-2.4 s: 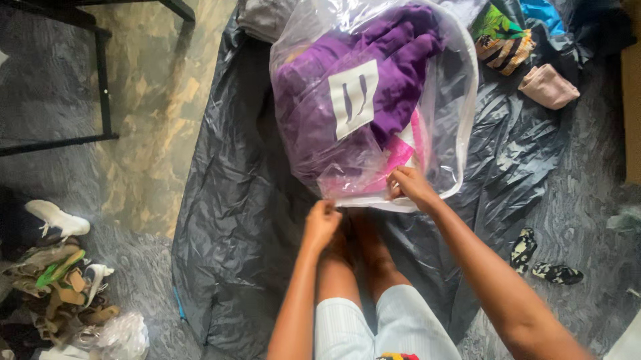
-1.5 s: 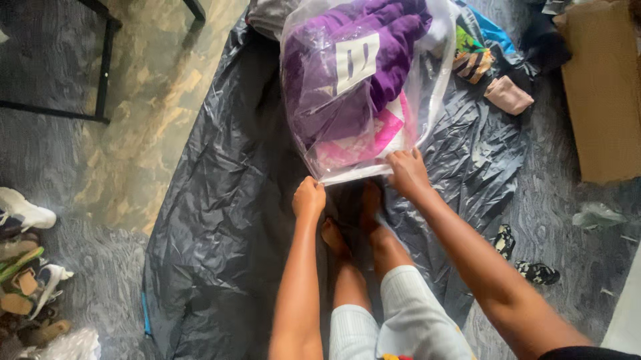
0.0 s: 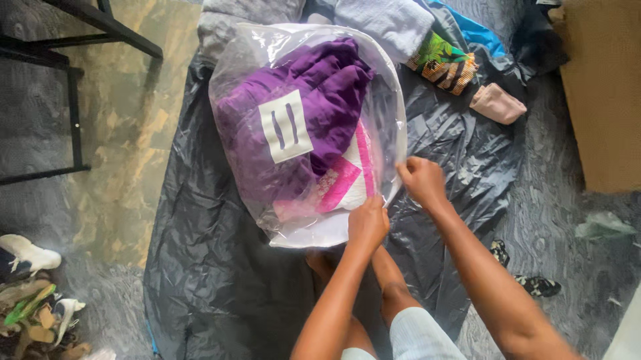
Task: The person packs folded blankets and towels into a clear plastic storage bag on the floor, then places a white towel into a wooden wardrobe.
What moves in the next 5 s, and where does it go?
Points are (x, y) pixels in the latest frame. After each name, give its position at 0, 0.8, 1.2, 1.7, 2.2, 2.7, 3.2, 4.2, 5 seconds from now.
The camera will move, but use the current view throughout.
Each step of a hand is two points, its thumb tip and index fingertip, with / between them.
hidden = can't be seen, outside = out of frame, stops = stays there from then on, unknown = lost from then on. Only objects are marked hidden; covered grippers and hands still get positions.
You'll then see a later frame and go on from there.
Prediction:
clear plastic storage bag with purple and pink bedding: (309, 132) (304, 133) (298, 135) (307, 139) (301, 141) (310, 148) (302, 148) (298, 146) (300, 156)
left hand: (385, 211)/(380, 206) (289, 141)/(286, 134) (295, 159)/(294, 156) (335, 158)/(329, 147) (327, 157)/(314, 145) (320, 160)/(316, 151) (322, 143)/(314, 135) (311, 149)/(311, 149) (314, 166)/(317, 164)
right hand: (398, 165)/(404, 171) (390, 131)/(405, 125) (362, 140)/(357, 146) (341, 161)/(348, 154) (352, 140)/(362, 132) (359, 108)/(355, 109) (320, 123)/(316, 116) (325, 139)/(324, 129) (291, 99)/(253, 96)

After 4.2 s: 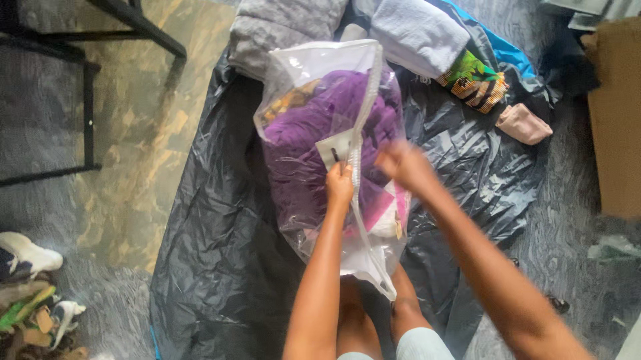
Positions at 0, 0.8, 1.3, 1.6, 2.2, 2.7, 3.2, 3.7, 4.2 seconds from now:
clear plastic storage bag with purple and pink bedding: (335, 162) (336, 172) (334, 183) (334, 186) (340, 187) (348, 191) (400, 167) (428, 143) (441, 142)
left hand: (348, 166)/(348, 165) (351, 183)/(353, 181) (353, 201)/(335, 197) (366, 241)/(324, 230) (368, 237)/(330, 232) (349, 240)/(348, 233) (348, 172)/(347, 164) (393, 146)/(398, 141) (395, 164)/(394, 137)
right hand: (375, 160)/(373, 150) (342, 117)/(305, 113) (346, 119)/(343, 113) (348, 121)/(348, 118) (359, 120)/(358, 116) (375, 125)/(375, 121) (518, 98)/(516, 98) (516, 154)/(530, 136) (407, 143)/(419, 134)

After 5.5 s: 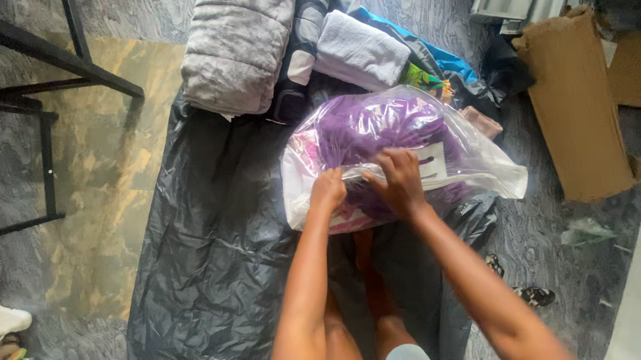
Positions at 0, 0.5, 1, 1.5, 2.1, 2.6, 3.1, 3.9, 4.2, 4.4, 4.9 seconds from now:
clear plastic storage bag with purple and pink bedding: (389, 160) (392, 158) (387, 156) (381, 156) (386, 162) (398, 178) (403, 193) (403, 187) (404, 188) (408, 184) (379, 172)
left hand: (339, 178)/(341, 171) (340, 166)/(331, 160) (371, 176)/(381, 149) (363, 164)/(367, 140) (385, 188)/(376, 155) (372, 220)/(352, 196) (361, 237)/(342, 220) (332, 243)/(313, 227) (346, 239)/(327, 221) (332, 240)/(314, 223) (249, 226)/(237, 209)
right hand: (367, 176)/(379, 158) (384, 169)/(395, 142) (381, 159)/(386, 155) (409, 178)/(422, 151) (418, 184)/(428, 160) (434, 205)/(438, 189) (451, 207)/(445, 195) (480, 210)/(472, 199) (484, 205)/(475, 194) (477, 205)/(467, 196) (394, 180)/(391, 175)

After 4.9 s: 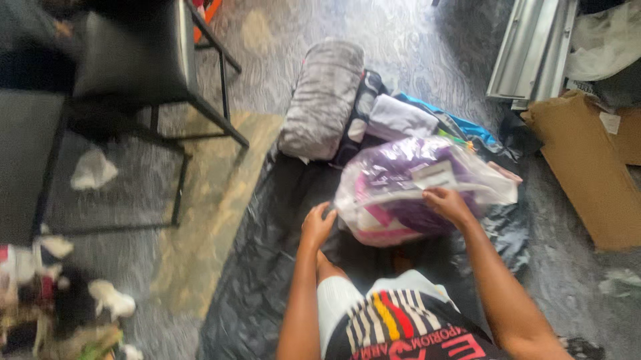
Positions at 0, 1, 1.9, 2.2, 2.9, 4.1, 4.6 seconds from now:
clear plastic storage bag with purple and pink bedding: (416, 190) (426, 200) (412, 220) (410, 221) (423, 219) (410, 212) (410, 212)
left hand: (335, 212)/(327, 204) (262, 159)/(262, 155) (335, 151)/(340, 148) (352, 165)/(359, 154) (336, 126)/(335, 131) (295, 103)/(292, 110) (298, 95)/(292, 101)
right hand: (426, 194)/(424, 193) (384, 203)/(391, 209) (396, 238)/(409, 237) (373, 179)/(376, 183) (369, 119)/(366, 130) (343, 120)/(356, 124) (342, 116)/(356, 127)

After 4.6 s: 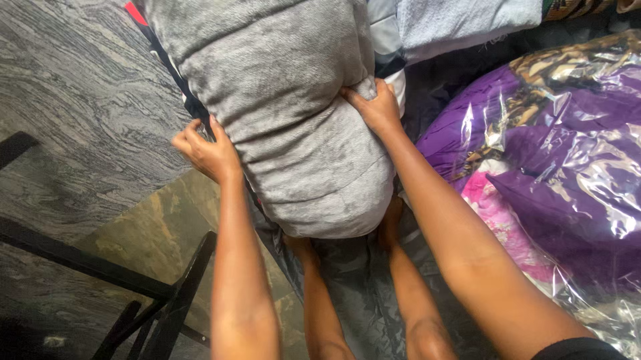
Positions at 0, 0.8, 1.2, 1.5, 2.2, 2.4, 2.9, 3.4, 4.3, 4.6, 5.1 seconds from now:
clear plastic storage bag with purple and pink bedding: (549, 180) (549, 180) (549, 180) (549, 180) (549, 180) (549, 180) (549, 180) (549, 180) (491, 137) (487, 130) (480, 159)
folded gray plush blanket: (285, 85) (253, 90) (252, 95) (268, 165) outside outside outside outside outside outside outside
left hand: (211, 116)/(205, 127) (188, 137)/(206, 146) (186, 146)/(199, 149) (206, 207)/(224, 197) (313, 230)/(333, 215) (365, 237)/(379, 220) outside outside (542, 218)/(530, 218) (570, 200)/(560, 195) (554, 277)/(531, 270)
right hand: (343, 95)/(370, 82) (306, 132)/(321, 105) (300, 142)/(318, 129) (309, 246)/(331, 217) outside outside outside outside outside outside outside

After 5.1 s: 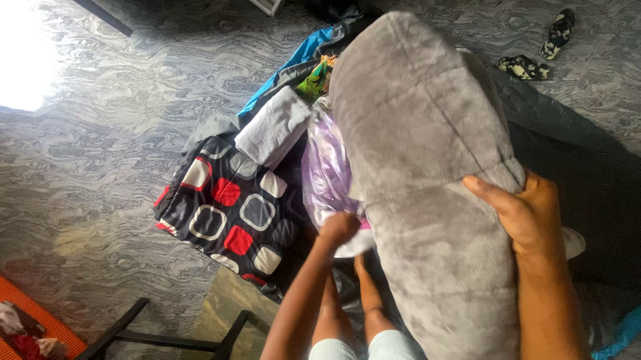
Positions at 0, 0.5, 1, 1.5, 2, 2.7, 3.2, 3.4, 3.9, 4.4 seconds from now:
clear plastic storage bag with purple and pink bedding: (333, 180) (334, 168) (341, 183) (329, 178) (326, 198) (322, 184) (302, 170) (301, 170) (294, 172) (335, 209)
folded gray plush blanket: (431, 185) (429, 192) (454, 217) (436, 217) (407, 196) (370, 164) (368, 163) (367, 161) (369, 168) (387, 169)
left hand: (358, 220)/(354, 223) (297, 175)/(292, 172) (304, 151)/(302, 157) (301, 150)/(298, 154) (301, 140)/(295, 136) (287, 143)/(278, 138) (308, 221)/(306, 216) (310, 214)/(307, 202) (351, 235)/(349, 226) (396, 254)/(393, 248)
right hand: (473, 180)/(484, 153) (466, 213)/(470, 205) (513, 285)/(538, 281) (455, 271)/(476, 253) (401, 193)/(418, 190) (390, 173)/(396, 167) (396, 174)/(404, 166) (398, 174)/(405, 167) (395, 187)/(403, 177) (402, 171)/(416, 165)

